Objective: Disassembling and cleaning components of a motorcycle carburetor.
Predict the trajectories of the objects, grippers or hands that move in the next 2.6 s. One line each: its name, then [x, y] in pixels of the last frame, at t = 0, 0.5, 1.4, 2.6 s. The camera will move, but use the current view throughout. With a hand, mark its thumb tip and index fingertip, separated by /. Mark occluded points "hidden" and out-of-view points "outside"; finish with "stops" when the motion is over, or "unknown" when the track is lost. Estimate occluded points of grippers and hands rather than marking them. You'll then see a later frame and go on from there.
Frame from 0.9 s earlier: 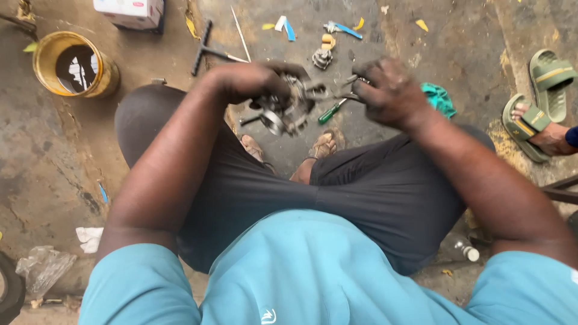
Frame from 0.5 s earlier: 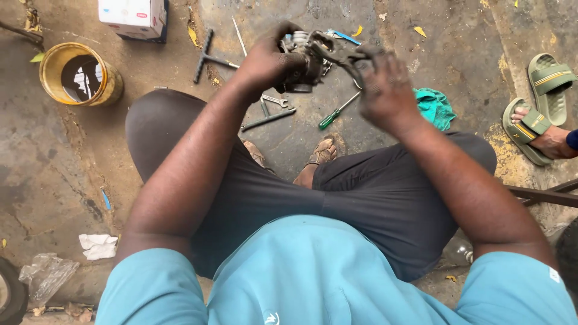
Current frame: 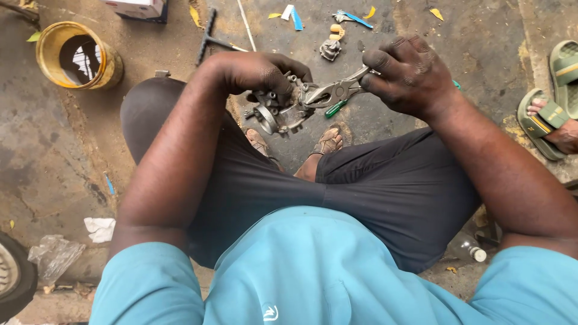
metal carburetor body: [284, 107] [308, 54] [310, 64] [296, 116]
metal pliers: [340, 90] [345, 59] [346, 65] [343, 105]
left hand: [287, 97]/[308, 82] [311, 53]/[301, 25] [308, 63]/[310, 37] [300, 110]/[316, 93]
right hand: [372, 75]/[370, 77] [361, 102]/[361, 72] [368, 103]/[361, 75] [375, 108]/[359, 103]

